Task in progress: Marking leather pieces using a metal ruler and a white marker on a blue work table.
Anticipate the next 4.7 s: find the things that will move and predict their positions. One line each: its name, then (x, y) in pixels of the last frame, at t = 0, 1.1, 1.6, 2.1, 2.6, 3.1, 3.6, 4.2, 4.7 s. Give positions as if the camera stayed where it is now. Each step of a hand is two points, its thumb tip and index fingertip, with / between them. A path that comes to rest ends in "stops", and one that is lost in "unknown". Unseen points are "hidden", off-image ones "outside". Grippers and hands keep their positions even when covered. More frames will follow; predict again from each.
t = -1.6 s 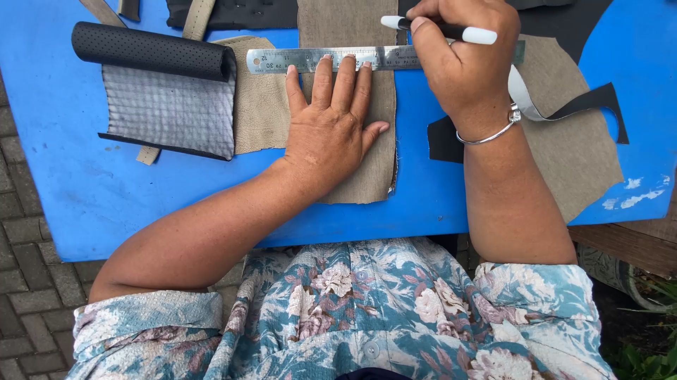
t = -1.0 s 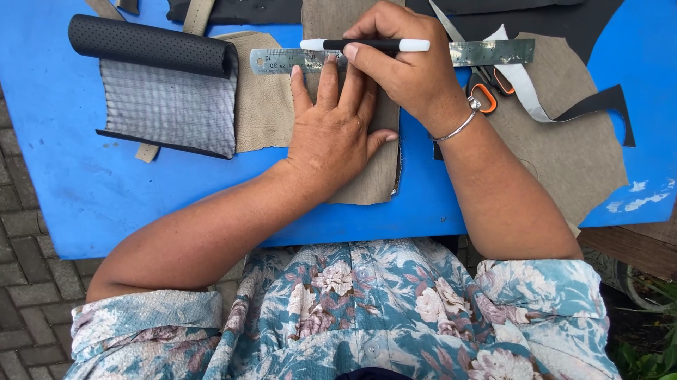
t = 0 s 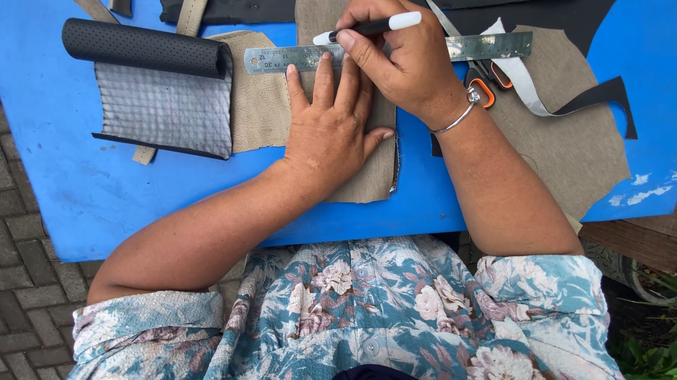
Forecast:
metal ruler: (387, 53) (388, 52) (388, 55) (388, 61) (386, 61) (387, 60) (388, 60) (387, 68) (385, 70)
black marker with white ends: (367, 28) hidden hidden (422, 14) (358, 49) (395, 36) (431, 24) (419, 27) (358, 60)
left hand: (394, 130)/(370, 64) (396, 131)/(371, 61) (397, 131)/(372, 63) (393, 132)/(372, 67) (391, 133)/(376, 70) (393, 131)/(372, 66) (393, 132)/(372, 67) (388, 136)/(369, 76) (386, 136)/(377, 77)

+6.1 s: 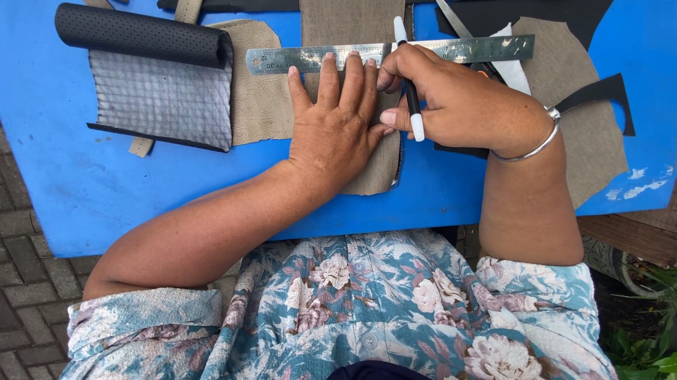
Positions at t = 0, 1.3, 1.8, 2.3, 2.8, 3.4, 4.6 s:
black marker with white ends: (408, 79) (418, 17) (407, 33) (406, 35) (368, 45) (389, 42) (429, 41)
right hand: (388, 118)/(381, 81) (392, 11)/(380, 11) (382, 16)/(385, 17) (380, 22)/(382, 12) (346, 46)/(340, 35) (364, 38)/(362, 42) (409, 29)/(413, 43)

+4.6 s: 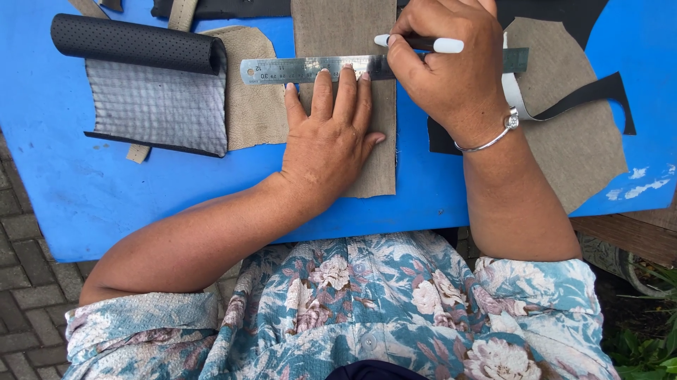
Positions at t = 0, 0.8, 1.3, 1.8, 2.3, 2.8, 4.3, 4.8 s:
black marker with white ends: (419, 43) (414, 46) (410, 51) (371, 75) (388, 64) (443, 41) (363, 56) (397, 13)
left hand: (385, 135)/(366, 76) (387, 133)/(368, 76) (386, 141)/(367, 82) (386, 143)/(372, 85) (387, 145)/(369, 87) (388, 146)/(369, 89) (376, 155)/(362, 89) (376, 154)/(367, 90)
right hand: (398, 32)/(403, 46) (395, 35)/(400, 47) (393, 40)/(398, 54) (347, 76)/(345, 66) (372, 63)/(374, 69) (423, 38)/(426, 48) (354, 46)/(339, 7) outside

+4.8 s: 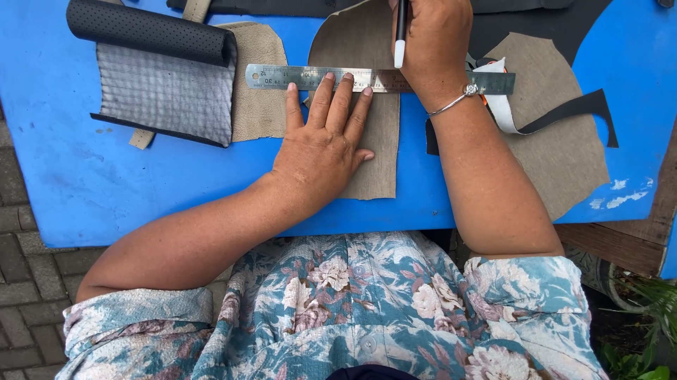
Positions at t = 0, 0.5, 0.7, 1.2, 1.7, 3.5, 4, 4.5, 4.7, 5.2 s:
metal ruler: (381, 80) (382, 82) (382, 83) (378, 82) (380, 82) (373, 70) stops
black marker with white ends: (402, 21) (405, 23) (372, 60) (393, 53) (442, 48) (402, 62) (397, 64) (341, 37) (349, 36) (417, 37)
right hand: (398, 1)/(395, 3) (376, 16)/(374, 1) (346, 61)/(340, 54) (366, 53)/(361, 51) (424, 49)/(421, 58) (410, 72)/(383, 64) (393, 64)/(368, 54) (359, 30)/(352, 34) (331, 36)/(331, 48) (393, 28)/(393, 45)

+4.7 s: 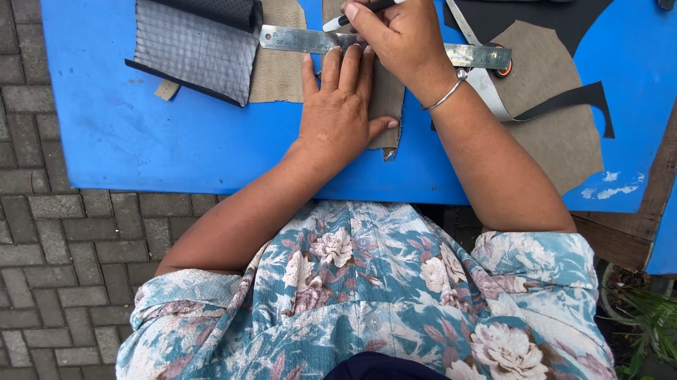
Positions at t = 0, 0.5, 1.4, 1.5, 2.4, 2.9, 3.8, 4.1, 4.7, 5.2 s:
black marker with white ends: (367, 8) (429, 14) (432, 46) (428, 53) (367, 15) (381, 28) (376, 12) (419, 17) (428, 52) (424, 78)
left hand: (396, 122)/(369, 46) (398, 122)/(369, 47) (330, 35)/(345, 30) (340, 38)/(343, 39) (384, 99)/(372, 48) (383, 99)/(371, 49) (381, 100)/(371, 48) (381, 98)/(373, 48) (343, 54)/(339, 37) (332, 42)/(341, 42)
right hand: (352, 7)/(351, 20) (408, 4)/(406, 21) (422, 39)/(412, 37) (439, 36)/(415, 38) (347, 12)/(346, 13) (361, 27)/(360, 27) (356, 23)/(359, 29) (400, 21)/(402, 29) (411, 46)/(408, 30) (409, 44)/(406, 45)

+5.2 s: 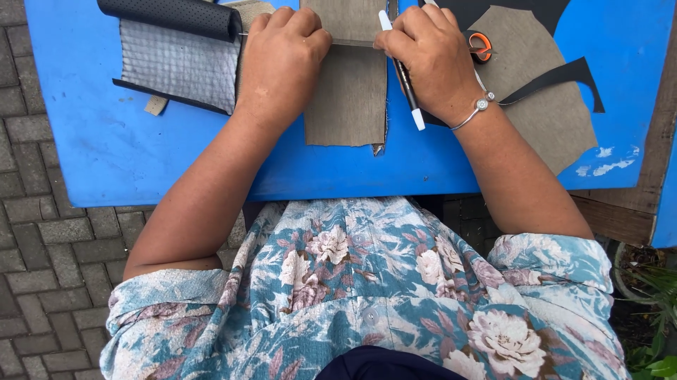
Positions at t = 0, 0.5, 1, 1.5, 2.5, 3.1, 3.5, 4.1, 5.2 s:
metal ruler: (364, 44) (365, 56) (367, 56) (366, 57) (364, 56) (363, 64) (364, 64) (366, 66) hidden
black marker with white ends: (402, 71) (401, 61) (340, 17) (412, 22) (404, 74) (390, 43) (350, 35) (432, 36) hidden
left hand: (310, 44)/(318, 43) (344, 92)/(344, 57) (358, 107)/(343, 54) (355, 98)/(345, 58) (305, 59)/(315, 60) (353, 110)/(339, 67) (354, 113)/(338, 67) (352, 113)/(338, 68) (382, 142)/(372, 114)
right hand: (384, 38)/(381, 40) (372, 51)/(361, 22) (314, 29)/(315, 30) (382, 28)/(382, 35) (408, 47)/(386, 48) (358, 43)/(348, 32) (323, 43)/(316, 41) (401, 37)/(394, 38) unknown

